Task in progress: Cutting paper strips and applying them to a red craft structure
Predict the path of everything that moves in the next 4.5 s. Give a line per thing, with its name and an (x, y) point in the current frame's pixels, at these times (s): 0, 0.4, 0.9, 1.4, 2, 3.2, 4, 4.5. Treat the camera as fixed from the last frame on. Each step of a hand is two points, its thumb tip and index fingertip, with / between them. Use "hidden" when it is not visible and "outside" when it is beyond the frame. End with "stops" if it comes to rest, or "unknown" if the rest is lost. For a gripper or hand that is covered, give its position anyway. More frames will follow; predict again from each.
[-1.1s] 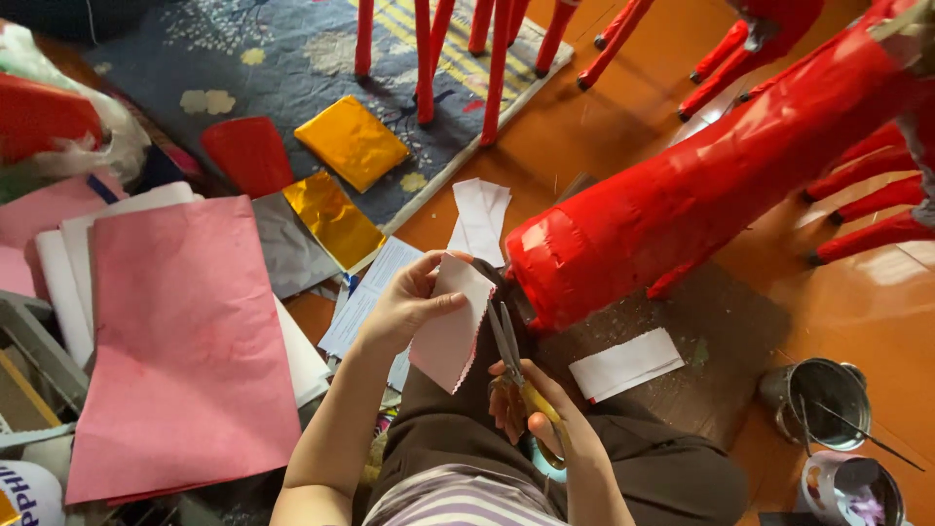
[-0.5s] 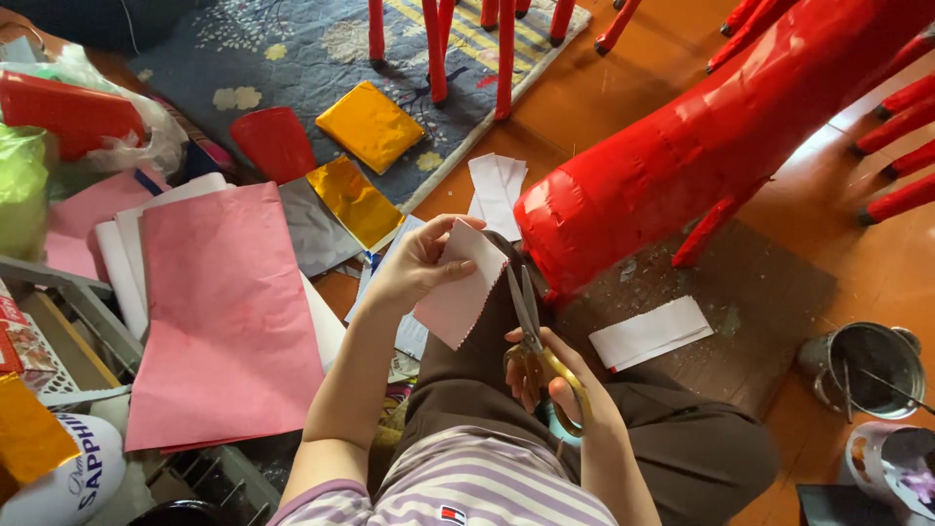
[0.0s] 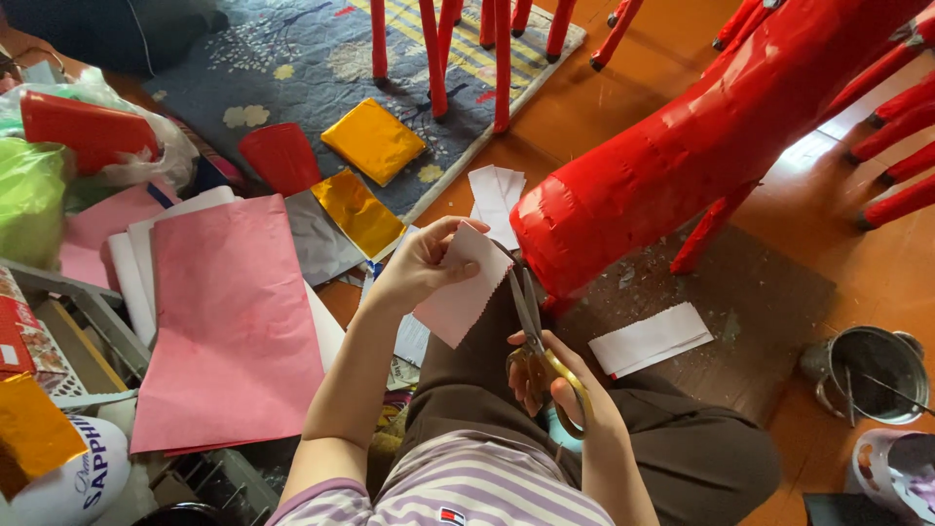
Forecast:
white paper strip with red zigzag edge: (462, 286) (463, 298) (447, 307) (438, 308) (423, 295) (441, 307) (439, 345) (458, 319)
gold-handled scissors: (535, 346) (531, 346) (513, 346) (499, 330) (468, 319) (485, 330) (499, 323) (511, 314)
left hand: (478, 268)/(486, 233) (484, 289)/(500, 259) (464, 296)/(493, 272) (446, 297)/(474, 276) (437, 286)/(453, 264) (458, 311)/(475, 288) (447, 340)/(473, 325) (441, 307)/(444, 326)
right hand: (562, 384)/(508, 345) (580, 381)/(505, 344) (567, 366)/(488, 346) (554, 335)/(479, 337) (508, 326)/(449, 322) (517, 328)/(466, 338) (472, 344)/(486, 311) (490, 328)/(507, 302)

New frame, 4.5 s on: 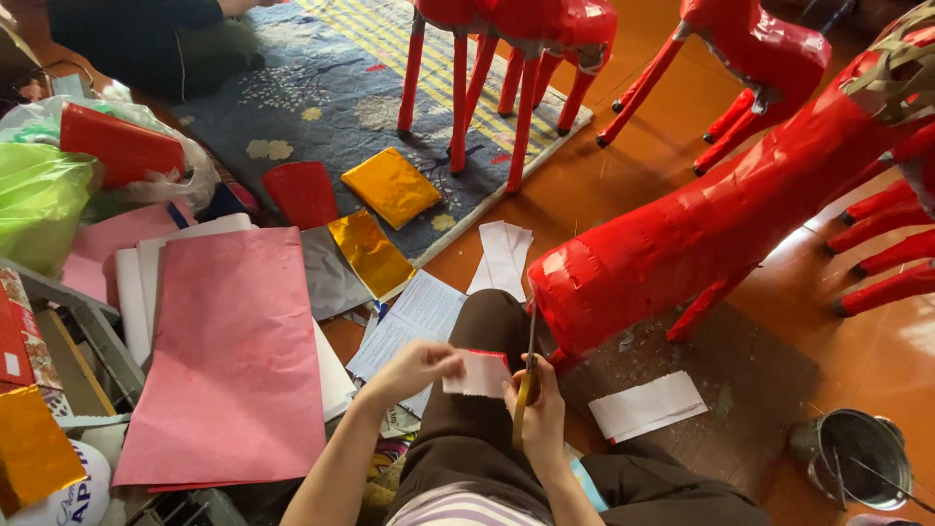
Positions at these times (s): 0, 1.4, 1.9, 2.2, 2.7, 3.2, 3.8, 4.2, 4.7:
white paper strip with red zigzag edge: (476, 373) (438, 376) (442, 385) (442, 384) (445, 376) (448, 384) (462, 400) stops
gold-handled scissors: (527, 373) (514, 411) (508, 411) (502, 408) (499, 405) (496, 401) (504, 386) (495, 392) (490, 403)
left hand: (463, 360)/(464, 379) (456, 349)/(461, 341) (464, 388)/(471, 384) (465, 403)/(490, 384) (458, 389)/(463, 386) (464, 395)/(466, 391) (486, 386)/(488, 388) (489, 378)/(487, 389) (492, 375)/(475, 412)
right hand: (506, 385)/(524, 360) (521, 439)/(494, 399) (542, 432)/(479, 414) (555, 423)/(473, 416) (529, 410)/(484, 420) (515, 397)/(480, 414) (516, 387)/(487, 399) (501, 393)/(477, 406) (496, 409)/(474, 418)

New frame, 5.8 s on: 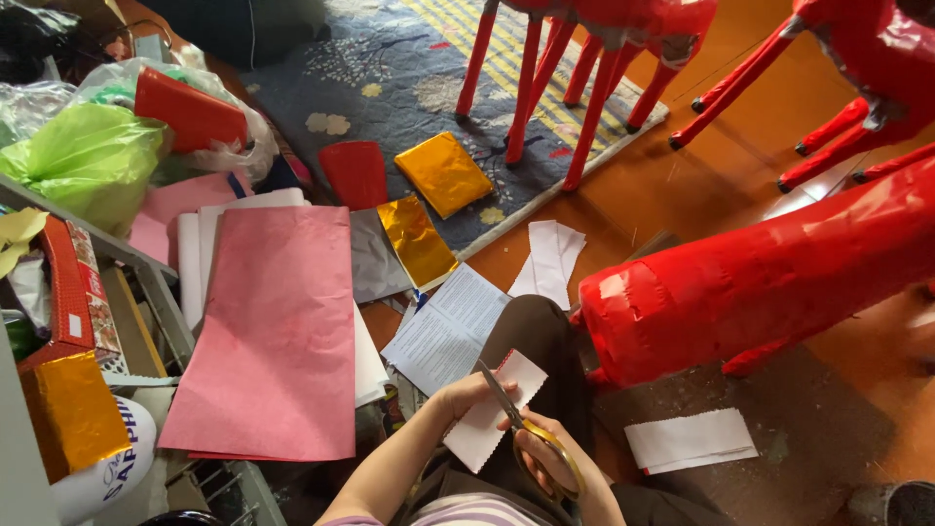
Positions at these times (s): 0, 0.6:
right hand: (517, 431)/(499, 432) (507, 415)/(491, 412)

